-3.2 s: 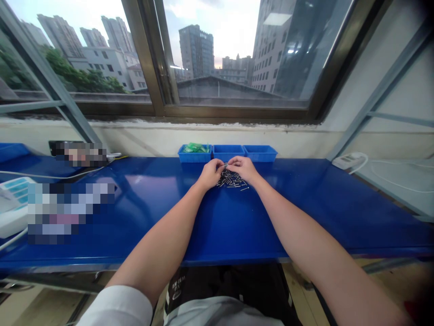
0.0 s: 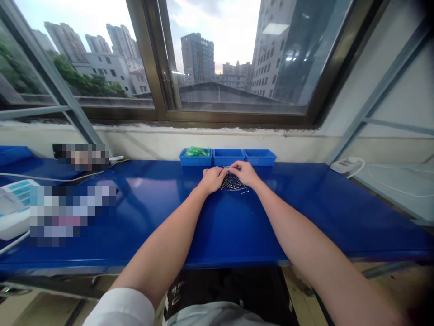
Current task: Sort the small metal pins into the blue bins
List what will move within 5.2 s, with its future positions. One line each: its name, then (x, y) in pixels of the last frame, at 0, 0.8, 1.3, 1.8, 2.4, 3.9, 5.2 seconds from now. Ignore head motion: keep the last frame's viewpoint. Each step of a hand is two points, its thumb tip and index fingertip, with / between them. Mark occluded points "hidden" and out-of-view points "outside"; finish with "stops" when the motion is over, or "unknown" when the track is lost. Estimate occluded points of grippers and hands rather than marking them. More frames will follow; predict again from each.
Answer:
small metal pin: (227, 168) (227, 170) (243, 158) hidden hidden hidden hidden
left hand: (226, 169)/(226, 177) (224, 170)/(225, 174) (221, 170)/(222, 167) (222, 172)/(222, 170) (228, 178)/(225, 172) (227, 173)/(228, 170) (224, 168)/(225, 174)
right hand: (229, 169)/(229, 170) (230, 171)/(231, 170) (243, 161)/(243, 157) unknown

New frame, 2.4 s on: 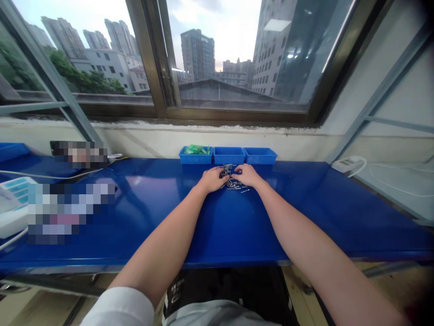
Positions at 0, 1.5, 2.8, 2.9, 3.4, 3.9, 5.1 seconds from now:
small metal pin: hidden (227, 168) (226, 166) (226, 166) (236, 159) (241, 150) hidden
left hand: (228, 176)/(226, 171) (227, 171)/(228, 169) (224, 167)/(225, 173) (224, 166)/(225, 172) (220, 164)/(221, 165) (225, 170)/(222, 170) (228, 176)/(225, 173)
right hand: (232, 176)/(234, 173) (226, 167)/(228, 166) (225, 170)/(228, 169) (226, 169)/(227, 168) (237, 166)/(235, 160) (231, 167)/(238, 154) (231, 173)/(232, 174)

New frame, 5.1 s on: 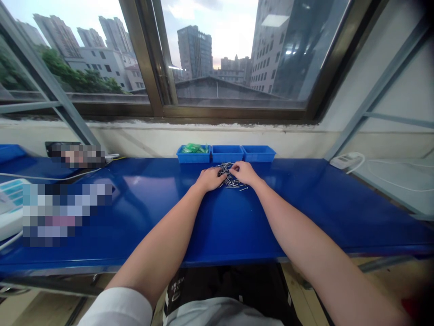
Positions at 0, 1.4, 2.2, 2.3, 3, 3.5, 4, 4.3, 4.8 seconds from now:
small metal pin: hidden (229, 167) (228, 164) (227, 164) (228, 163) (251, 152) hidden hidden hidden
left hand: (227, 175)/(224, 172) (227, 171)/(229, 170) (225, 167)/(227, 169) (224, 167)/(226, 169) (224, 169)/(222, 155) (221, 168)/(219, 159) (222, 171)/(220, 162) (223, 172)/(222, 165) (224, 173)/(223, 167)
right hand: (230, 171)/(230, 172) (230, 166)/(231, 170) (230, 163)/(232, 163) (229, 165)/(231, 163) (234, 161)/(233, 162) (247, 160)/(251, 152) (245, 163)/(250, 150) (241, 166)/(240, 166) (235, 175)/(237, 176)

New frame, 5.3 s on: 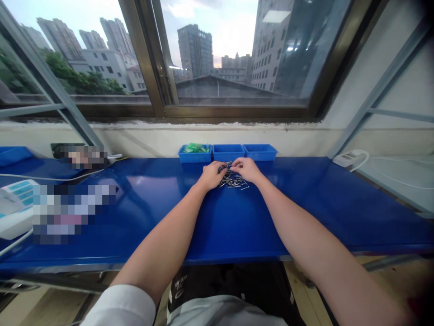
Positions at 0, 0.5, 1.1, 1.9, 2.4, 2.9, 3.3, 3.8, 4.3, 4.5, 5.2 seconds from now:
small metal pin: (230, 168) (228, 166) (227, 164) (236, 152) (241, 148) hidden hidden hidden hidden hidden hidden
right hand: (232, 169)/(232, 168) (228, 171)/(228, 167) (229, 168)/(228, 169) (237, 163)/(236, 153) (238, 165)/(238, 151) (239, 167)/(240, 152) (243, 165)/(240, 161) (241, 167)/(241, 160) (243, 169)/(240, 169) (236, 165)/(234, 166) (228, 164)/(232, 161)

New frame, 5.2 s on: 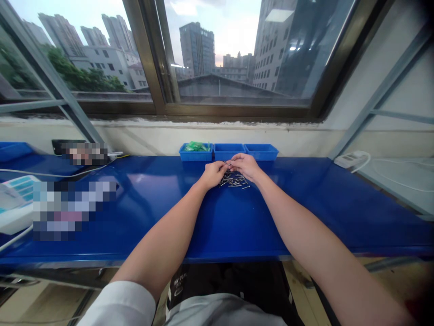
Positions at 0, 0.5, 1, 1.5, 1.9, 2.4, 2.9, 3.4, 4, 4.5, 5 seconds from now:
small metal pin: (228, 163) (228, 162) (229, 163) (251, 149) hidden hidden hidden hidden hidden hidden hidden
small metal pin: hidden hidden hidden hidden hidden hidden (234, 168) (228, 164) (227, 163) (226, 163) (240, 150)
left hand: (227, 166)/(228, 170) (226, 165)/(227, 169) (226, 167)/(227, 167) (223, 166)/(223, 163) (222, 167)/(223, 165) (222, 168)/(223, 166) (223, 168)/(224, 166) (227, 165)/(226, 173) (226, 163)/(227, 166) (225, 163)/(226, 166) (220, 164)/(220, 159)
right hand: (229, 163)/(233, 160) (230, 163)/(232, 163) (233, 164)/(233, 163) (251, 159)/(252, 149) (251, 159)/(260, 144) (237, 176)/(237, 176) (234, 170)/(234, 171) (228, 168)/(230, 165) (228, 165)/(230, 168) (227, 167)/(229, 166) (239, 162)/(239, 152)

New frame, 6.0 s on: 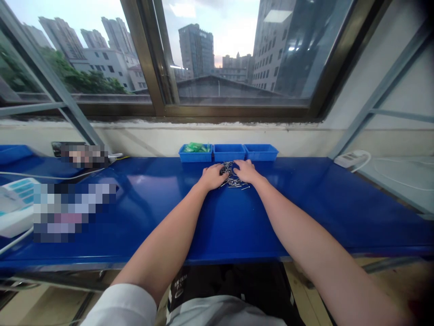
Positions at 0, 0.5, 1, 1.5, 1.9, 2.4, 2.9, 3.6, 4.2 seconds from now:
small metal pin: hidden hidden (236, 161) (229, 162) (228, 164) (227, 164) (236, 155) hidden hidden
left hand: (227, 173)/(226, 167) (235, 182)/(229, 168) (236, 181)/(228, 165) (226, 164)/(227, 168) (226, 165)/(226, 171) (225, 164)/(226, 169) (222, 164)/(221, 160) (224, 170)/(223, 166) (183, 148)/(178, 145)
right hand: (234, 168)/(233, 161) (235, 167)/(234, 164) (238, 161)/(235, 160) (230, 162)/(230, 161) (229, 164)/(230, 164) (229, 165)/(230, 165) (239, 159)/(238, 156) (240, 166)/(239, 161) (233, 173)/(234, 176)

